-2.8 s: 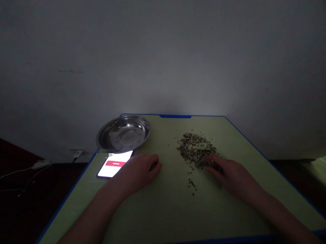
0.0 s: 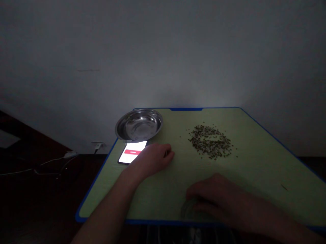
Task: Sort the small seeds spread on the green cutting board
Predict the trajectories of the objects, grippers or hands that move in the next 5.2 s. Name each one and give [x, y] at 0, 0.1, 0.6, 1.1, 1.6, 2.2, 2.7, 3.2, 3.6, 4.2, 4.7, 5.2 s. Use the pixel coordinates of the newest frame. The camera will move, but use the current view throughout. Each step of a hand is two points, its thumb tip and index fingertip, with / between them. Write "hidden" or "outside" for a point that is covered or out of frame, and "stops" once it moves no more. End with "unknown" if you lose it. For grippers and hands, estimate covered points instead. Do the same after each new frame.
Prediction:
clear plastic protractor: [197, 212] [200, 199] [216, 159] [205, 139] [222, 121] [209, 125] [203, 137] [208, 143] [227, 160] [222, 164] [221, 167] [222, 169]
pile of small seeds: [210, 142] [210, 142] [210, 142] [200, 134] [207, 137] [207, 137] [207, 142] [201, 145] [206, 141] stops
right hand: [196, 207]/[189, 205] [201, 195]/[193, 191] [213, 157]/[207, 155] [207, 136]/[207, 139] [220, 117]/[222, 122] [204, 123]/[211, 129] [200, 132]/[202, 136] [205, 138]/[206, 142] [223, 154]/[229, 160] [218, 159]/[222, 164] [216, 161]/[220, 167] [218, 163]/[224, 170]

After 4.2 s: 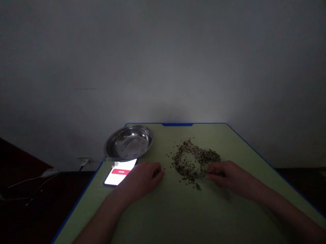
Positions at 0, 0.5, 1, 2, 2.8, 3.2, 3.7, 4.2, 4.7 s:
clear plastic protractor: [213, 182] [212, 187] [213, 189] [215, 186] [216, 185] [210, 185] [201, 183] [211, 195] [210, 190]
right hand: [209, 177]/[213, 183] [207, 180]/[211, 186] [208, 182]/[215, 190] [211, 177]/[213, 183] [213, 176]/[214, 183] [207, 178]/[208, 184] [199, 175]/[198, 178] [207, 187]/[208, 193] [206, 182]/[205, 186]

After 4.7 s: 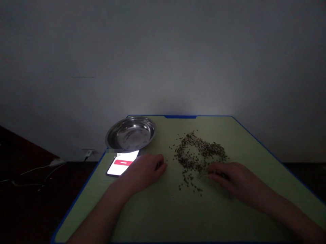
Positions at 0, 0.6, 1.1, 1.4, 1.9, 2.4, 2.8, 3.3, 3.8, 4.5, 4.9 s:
clear plastic protractor: [213, 182] [205, 181] [193, 180] [189, 191] [188, 228] [187, 231] [216, 195] [234, 196] [234, 191] [193, 185] [186, 160]
pile of small seeds: [199, 152] [199, 152] [199, 152] [199, 152] [199, 152] [199, 152] [199, 152] [199, 152] [199, 152] [199, 152] [202, 146]
left hand: [165, 164]/[158, 172] [165, 165]/[159, 172] [165, 165]/[159, 172] [166, 165]/[159, 171] [166, 165]/[160, 171] [166, 165]/[160, 171] [166, 165]/[161, 170] [165, 163]/[159, 170] [163, 158]/[158, 167] stops
right hand: [210, 174]/[208, 178] [201, 175]/[201, 179] [189, 174]/[189, 177] [184, 184]/[184, 185] [181, 223]/[181, 223] [181, 223]/[181, 229] [211, 188]/[213, 194] [237, 185]/[239, 195] [235, 185]/[239, 201] [197, 185]/[190, 182] [186, 157]/[187, 160]

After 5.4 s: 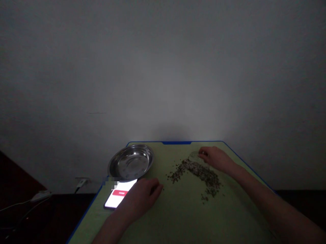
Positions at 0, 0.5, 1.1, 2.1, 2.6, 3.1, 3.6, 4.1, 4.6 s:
clear plastic protractor: [199, 159] [192, 154] [173, 175] [212, 202] [206, 175] [162, 143] [158, 145] [185, 145] [180, 150]
pile of small seeds: [198, 173] [198, 173] [198, 173] [198, 173] [196, 169] [188, 167] stops
left hand: [161, 185]/[155, 196] [160, 182]/[153, 194] [151, 175]/[146, 187] [154, 176]/[148, 189] [154, 177]/[148, 189] [152, 178]/[147, 191] stops
right hand: [200, 154]/[200, 156] [189, 154]/[188, 156] [172, 171]/[173, 172] [214, 199]/[216, 207] [205, 169]/[207, 174] [162, 142]/[162, 139] [158, 148]/[158, 144] [181, 143]/[181, 141] [177, 148]/[177, 146]

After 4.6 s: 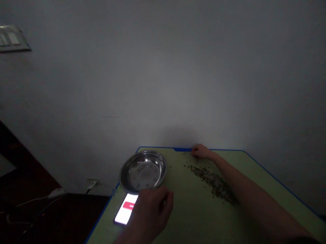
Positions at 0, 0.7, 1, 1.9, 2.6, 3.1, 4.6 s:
clear plastic protractor: [193, 157] [184, 169] [183, 177] [181, 151] [174, 162] [182, 187] [179, 181]
right hand: [190, 155]/[190, 153] [181, 167]/[180, 164] [179, 170]/[179, 168] [178, 150]/[178, 147] [171, 163]/[170, 161] [178, 183]/[176, 185] [176, 175]/[176, 178]

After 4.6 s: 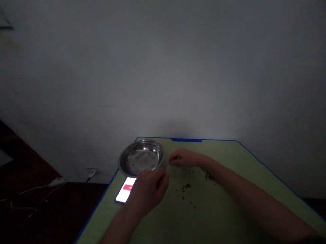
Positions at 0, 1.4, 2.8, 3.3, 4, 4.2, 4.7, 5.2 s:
clear plastic protractor: [175, 167] [184, 166] [189, 166] [184, 165] [189, 163] [187, 165] [190, 163] [187, 162]
right hand: [172, 162]/[172, 165] [183, 160]/[182, 163] [190, 162]/[190, 166] [187, 162]/[187, 166] [191, 159]/[192, 163] [188, 162]/[187, 164] [193, 159]/[192, 162] [190, 160]/[188, 161]

